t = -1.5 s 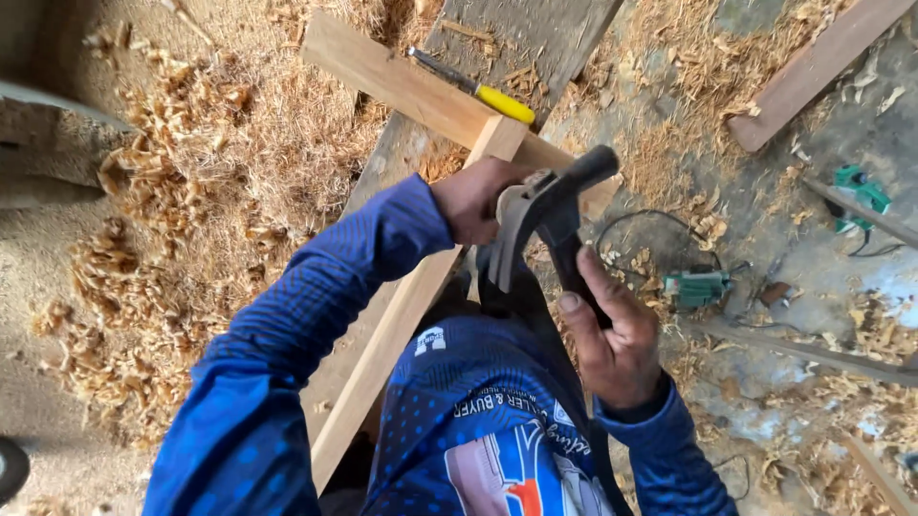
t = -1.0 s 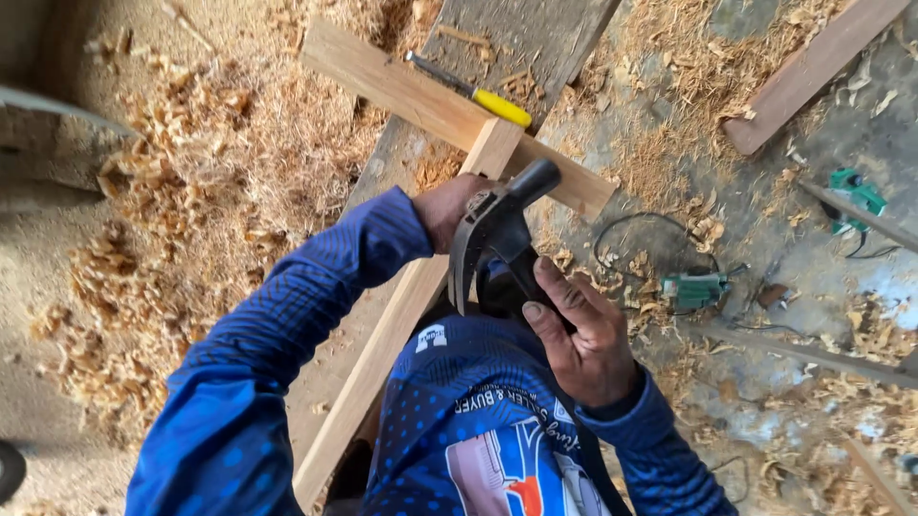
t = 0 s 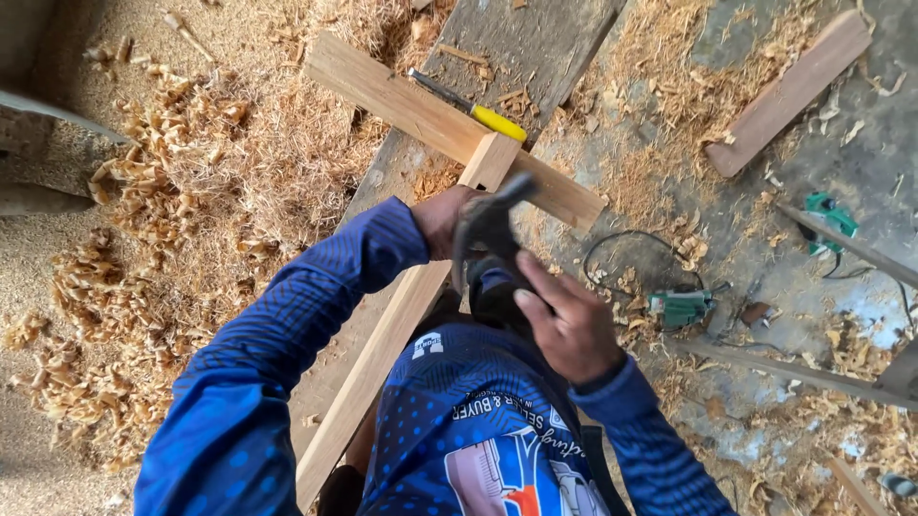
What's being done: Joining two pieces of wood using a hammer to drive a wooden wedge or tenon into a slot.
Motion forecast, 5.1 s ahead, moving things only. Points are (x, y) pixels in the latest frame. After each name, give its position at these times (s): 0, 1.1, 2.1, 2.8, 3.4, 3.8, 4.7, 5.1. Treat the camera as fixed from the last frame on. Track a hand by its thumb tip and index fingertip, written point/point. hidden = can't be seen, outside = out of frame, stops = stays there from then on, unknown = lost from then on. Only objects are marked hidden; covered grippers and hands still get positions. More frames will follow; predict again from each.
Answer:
claw hammer: (499, 241) (512, 232) (551, 327) (508, 318) (492, 321) (501, 314) (637, 364) (630, 352)
wooden-handled chisel: hidden (482, 210) (482, 255) (474, 279) (480, 251) (482, 235) (523, 283) (506, 237)
left hand: (484, 259)/(497, 233) (503, 222)/(520, 208) (485, 290)/(503, 266) (467, 319)/(501, 281) (479, 298)/(511, 265) (488, 276)/(506, 245) (541, 320)/(553, 278) (538, 264)/(537, 228)
right hand: (528, 301)/(533, 260) (524, 287)/(534, 243) (545, 352)/(559, 353) (525, 347)/(534, 346) (512, 338)/(534, 340) (517, 330)/(546, 331) (633, 387)/(615, 363) (626, 370)/(617, 347)

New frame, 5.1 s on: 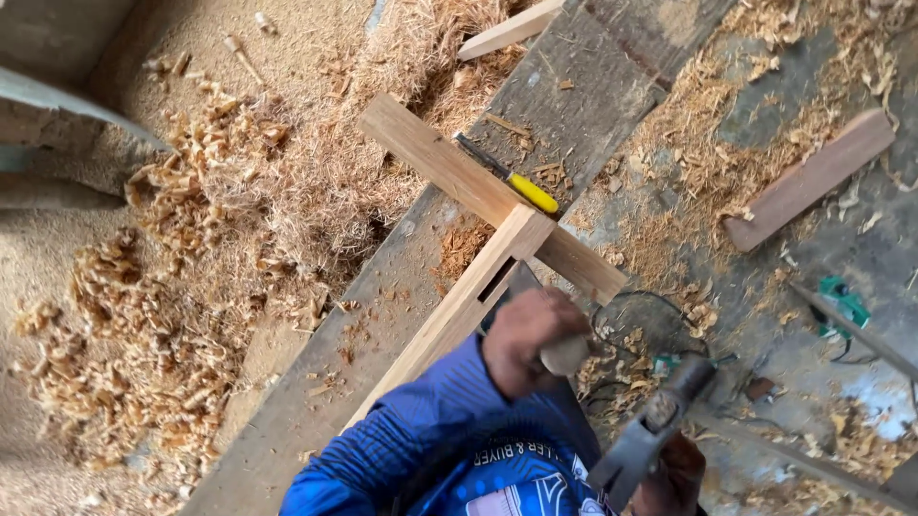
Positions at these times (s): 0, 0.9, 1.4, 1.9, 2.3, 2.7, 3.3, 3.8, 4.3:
claw hammer: (650, 437) (635, 372) (625, 359) (572, 308) (597, 326) (574, 325) (577, 321) (547, 345) (589, 382)
wooden-handled chisel: (549, 330) (532, 273) (539, 281) (539, 281) (534, 283) (521, 285) (536, 287) (518, 309) (515, 290)
left hand: (577, 360)/(580, 327) (563, 308)/(556, 282) (568, 316)/(563, 289) (556, 318)/(562, 289) (548, 311)/(558, 283) (539, 311)/(546, 289) (535, 316)/(556, 286) (538, 343)/(541, 316) (536, 318)/(537, 290)
right hand: (646, 457)/(637, 429) (632, 409)/(626, 386) (629, 403)/(636, 363) (584, 349)/(602, 364) (595, 368)/(598, 367) (574, 366)/(584, 362) (578, 363)/(586, 367) (556, 377)/(581, 387) (587, 404)/(590, 404)

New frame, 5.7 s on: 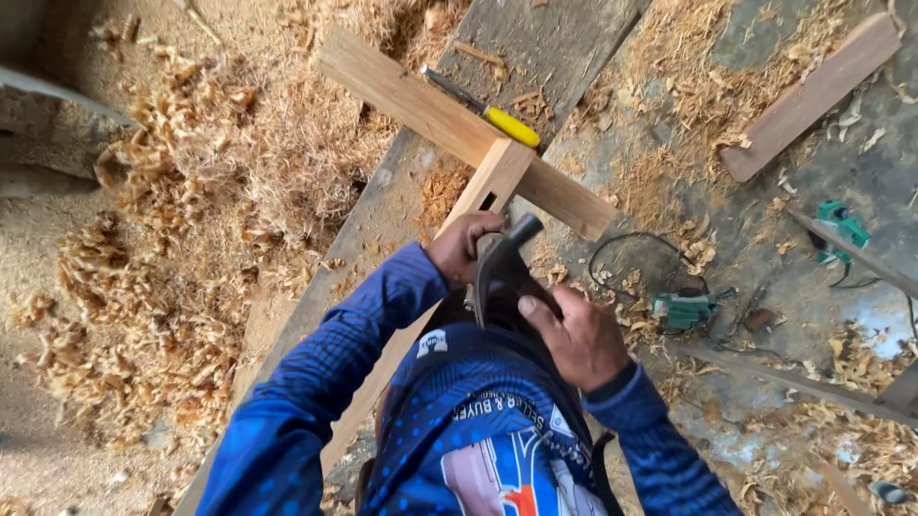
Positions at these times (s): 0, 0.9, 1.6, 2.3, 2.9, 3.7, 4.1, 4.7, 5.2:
claw hammer: (511, 277) (569, 271) (596, 259) (616, 328) (622, 311) (662, 351) (647, 312) (545, 248) (624, 260)
wooden-handled chisel: (486, 244) (504, 237) (505, 218) (503, 295) (575, 386) (536, 208) (535, 198) (502, 225) (526, 248)
left hand: (505, 269)/(505, 246) (520, 271)/(524, 241) (531, 264)/(531, 227) (539, 347)/(558, 328) (602, 471)/(649, 447) (584, 236)/(556, 212) (574, 226)/(551, 204) (527, 257)/(532, 225) (550, 283)/(547, 251)
right hand: (529, 302)/(556, 316) (569, 309)/(576, 314) (598, 302)/(596, 316) (605, 341)/(600, 326) (619, 334)/(601, 342) (611, 381)/(623, 374) (636, 355)/(620, 349) (568, 306)/(584, 304) (621, 323)/(617, 323)

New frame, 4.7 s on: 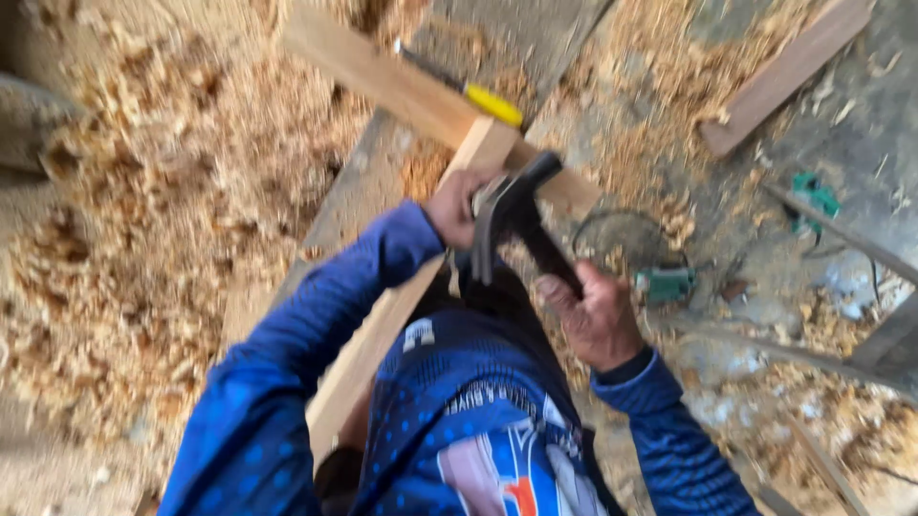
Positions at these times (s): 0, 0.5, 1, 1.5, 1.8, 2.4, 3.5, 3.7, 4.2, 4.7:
claw hammer: (524, 226) (602, 236) (551, 234) (593, 241) (559, 246) (544, 235) (509, 243) (525, 256) (594, 257) (569, 285)
wooden-handled chisel: (480, 204) (504, 226) (499, 218) (500, 214) (492, 227) (480, 221) (475, 223) (489, 233) (495, 205) (490, 278)
left hand: (506, 236)/(511, 204) (529, 261)/(526, 229) (515, 257)/(532, 221) (525, 252)/(523, 215) (508, 254)/(517, 226) (492, 257)/(505, 224) (503, 277)/(508, 246) (501, 266)/(506, 241) (526, 250)/(521, 215) (509, 304)/(512, 274)
right hand: (547, 284)/(563, 284) (598, 300)/(595, 301) (545, 293)/(558, 294) (587, 305)/(584, 305) (566, 314)/(559, 293) (551, 301)/(555, 296) (532, 296)/(555, 292) (536, 304)/(557, 296) (588, 313)/(582, 316) (575, 338)/(577, 333)

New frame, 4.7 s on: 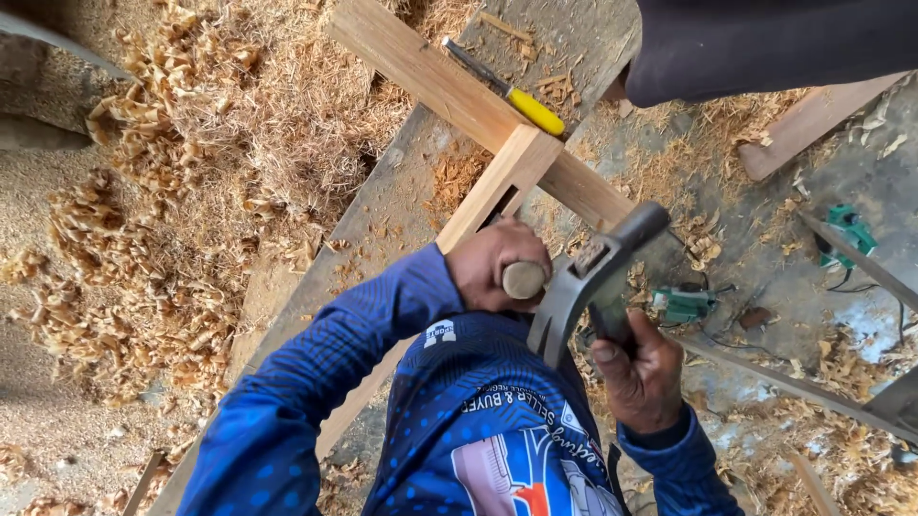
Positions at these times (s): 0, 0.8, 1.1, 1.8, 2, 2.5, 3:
claw hammer: (600, 287) (547, 243) (598, 276) (545, 245) (615, 270) (611, 269) (639, 295)
wooden-handled chisel: (519, 275) (507, 233) (520, 234) (509, 219) (531, 213) (583, 357) (559, 302)
left hand: (537, 303)/(543, 273) (536, 271)/(539, 241) (540, 269)/(541, 241) (531, 242)/(534, 215) (561, 242)/(551, 210) (622, 458)/(639, 438) (596, 337)/(595, 301)
right hand: (603, 342)/(603, 335) (574, 305)/(596, 311) (601, 335)/(608, 325) (567, 294)/(584, 301) (602, 311)/(589, 310) (607, 322)/(588, 317) (617, 338)/(595, 337)

